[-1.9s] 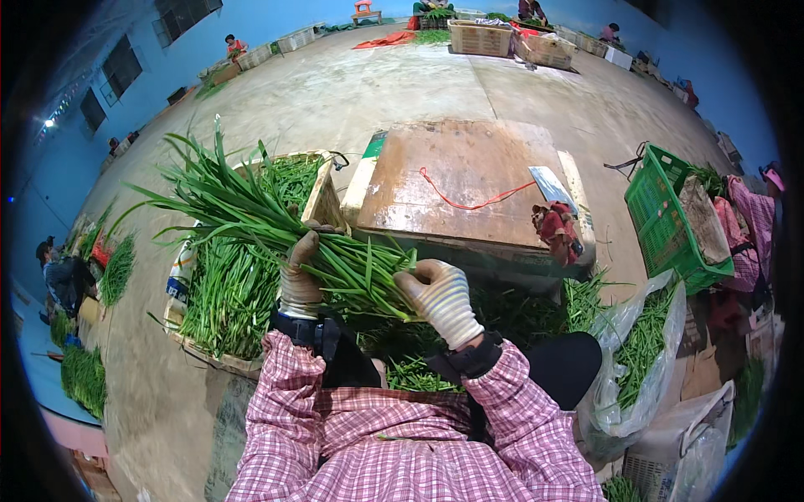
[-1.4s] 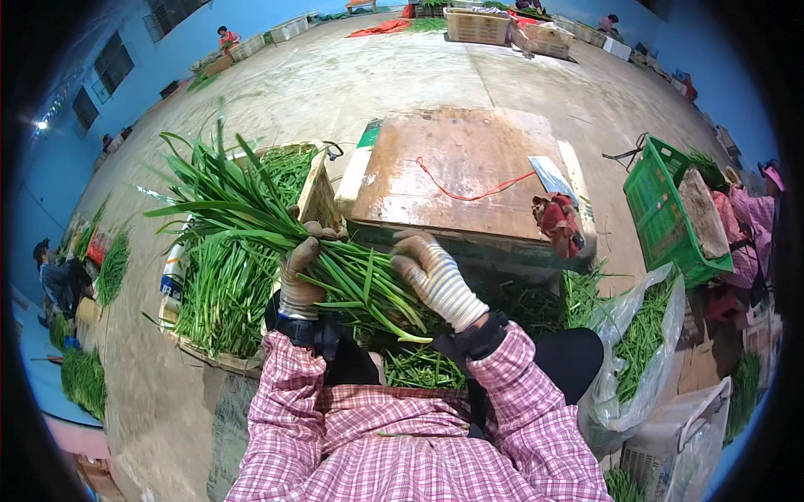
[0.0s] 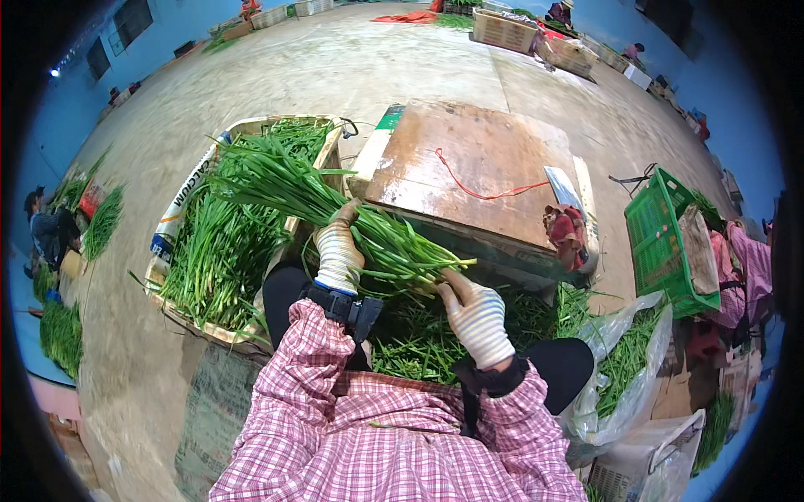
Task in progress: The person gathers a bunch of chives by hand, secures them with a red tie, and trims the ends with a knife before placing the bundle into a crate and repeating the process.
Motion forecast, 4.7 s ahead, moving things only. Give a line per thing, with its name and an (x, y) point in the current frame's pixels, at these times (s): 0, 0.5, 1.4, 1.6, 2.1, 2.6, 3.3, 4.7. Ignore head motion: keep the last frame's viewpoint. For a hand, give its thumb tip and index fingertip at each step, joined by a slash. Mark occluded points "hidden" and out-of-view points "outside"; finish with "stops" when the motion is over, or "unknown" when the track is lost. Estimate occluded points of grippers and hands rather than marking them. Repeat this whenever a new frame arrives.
bunch of green chives: (333, 211) (341, 215) (334, 213) (319, 207) (310, 206) (324, 207) (327, 219) (331, 218)
left hand: (354, 199)/(358, 200) (366, 205)/(368, 206) (344, 203)/(349, 200) (336, 197)/(338, 195) (330, 192)/(329, 194) (344, 200)/(346, 197) (352, 210)/(346, 206) (335, 205)/(344, 204)
right hand: (444, 282)/(448, 271) (444, 261)/(449, 259) (465, 253)/(458, 250) (464, 268)/(459, 264) (463, 281)/(471, 278) (431, 237)/(433, 231) (442, 258)/(447, 248) (481, 249)/(476, 247)

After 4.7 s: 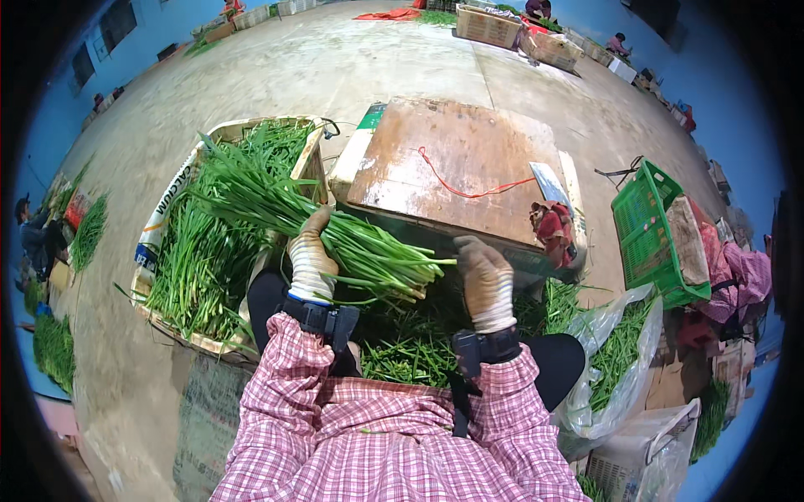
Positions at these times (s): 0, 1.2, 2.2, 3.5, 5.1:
bunch of green chives: (312, 223) (306, 212) (305, 210) (290, 231) (318, 238)
left hand: (315, 210)/(324, 208) (313, 189)/(316, 190) (296, 182)/(310, 181) (279, 221)/(277, 184) (335, 239)/(339, 210)
right hand: (466, 250)/(460, 248) (425, 263)/(422, 259) (406, 270)/(403, 266) (455, 274)/(449, 263) (477, 214)/(467, 212)

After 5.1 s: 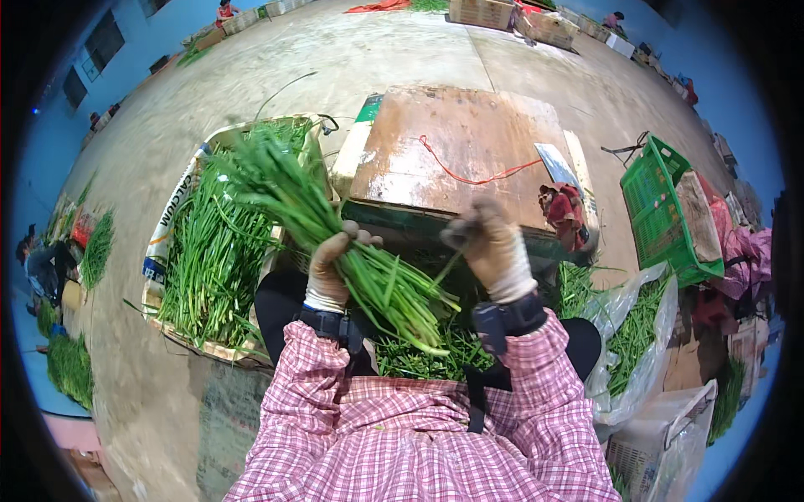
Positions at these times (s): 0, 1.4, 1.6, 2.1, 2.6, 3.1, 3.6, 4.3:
bunch of green chives: (327, 236) (291, 252) (282, 259) (290, 250) (323, 220) (341, 203) (401, 201) (392, 215)
left hand: (343, 237)/(346, 207) (275, 263)/(267, 216) (265, 268)/(253, 232) (276, 268)/(268, 218) (330, 207)/(341, 202) (368, 206)/(368, 202) (339, 217)/(342, 216) (404, 250)/(423, 240)
right hand: (488, 203)/(478, 201) (424, 300)/(409, 287) (413, 334)/(416, 323) (446, 289)/(439, 280) (403, 315)/(442, 224) (395, 296)/(421, 238) (439, 265)/(430, 262) (452, 256)/(423, 275)

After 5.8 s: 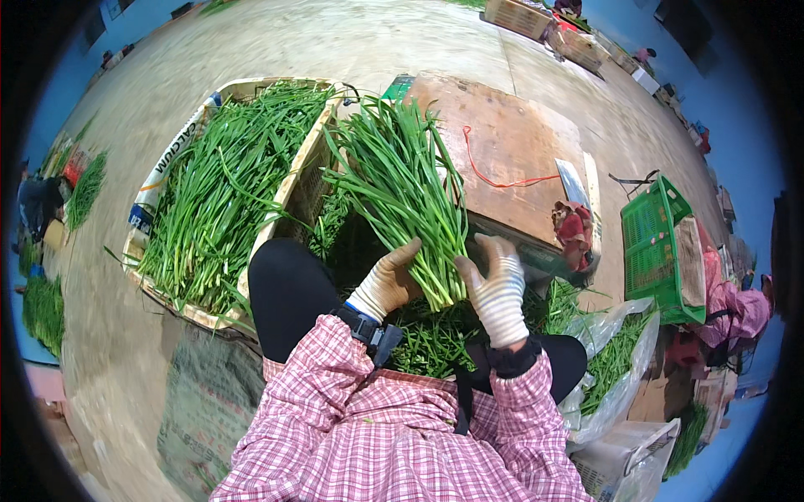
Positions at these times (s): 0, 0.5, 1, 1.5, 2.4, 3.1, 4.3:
left hand: (412, 238)/(436, 234) (420, 246)/(432, 235) (431, 236)/(437, 226) (436, 243)/(434, 234) (422, 252)/(430, 245) (432, 250)/(445, 243) (419, 247)/(437, 237)
right hand: (461, 255)/(482, 234) (446, 273)/(449, 266) (467, 358)/(468, 354) (452, 291)/(455, 287) (454, 268)/(452, 259) (467, 265)/(477, 243) (469, 267)/(473, 253)

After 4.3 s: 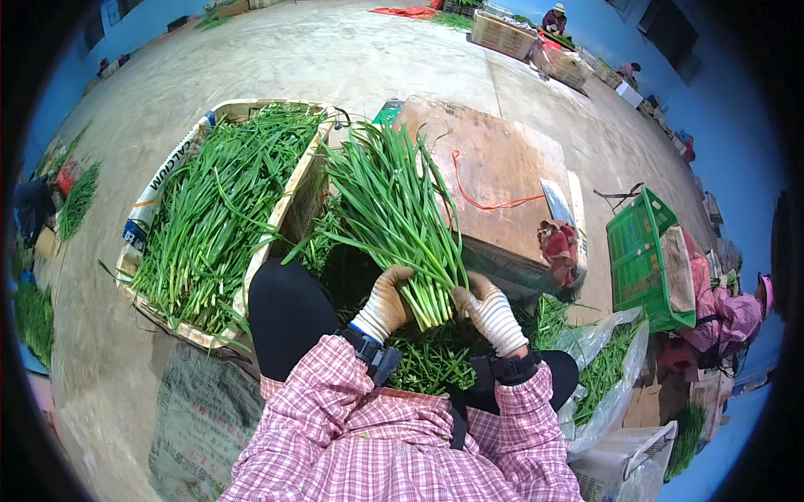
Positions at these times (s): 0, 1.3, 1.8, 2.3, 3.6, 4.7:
bunch of green chives: (402, 223) (391, 223) (385, 215) (425, 196) (405, 243) (409, 236)
left hand: (408, 269)/(424, 259) (426, 283)/(421, 261) (423, 281)/(417, 259) (445, 310)/(441, 277) (437, 313)/(435, 291) (428, 312)/(433, 297)
right hand: (457, 287)/(459, 273) (438, 244)/(446, 239) (407, 281)/(418, 259) (449, 286)/(446, 268) (430, 184)/(424, 179) (445, 221)/(446, 220)

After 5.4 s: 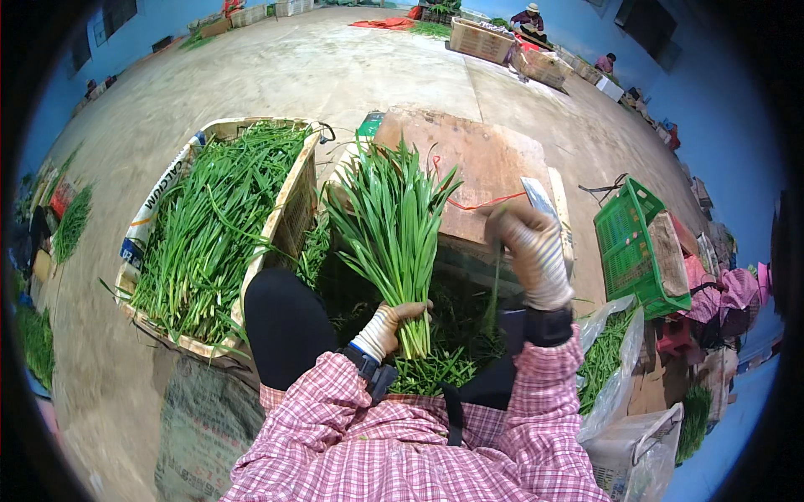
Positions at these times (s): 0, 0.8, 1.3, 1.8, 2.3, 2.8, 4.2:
right hand: (493, 224)/(481, 216) (447, 293)/(439, 292) (448, 294)/(453, 285) (442, 271)/(448, 262) (448, 262)/(449, 260) (447, 257)/(448, 258) (437, 179)/(438, 175)

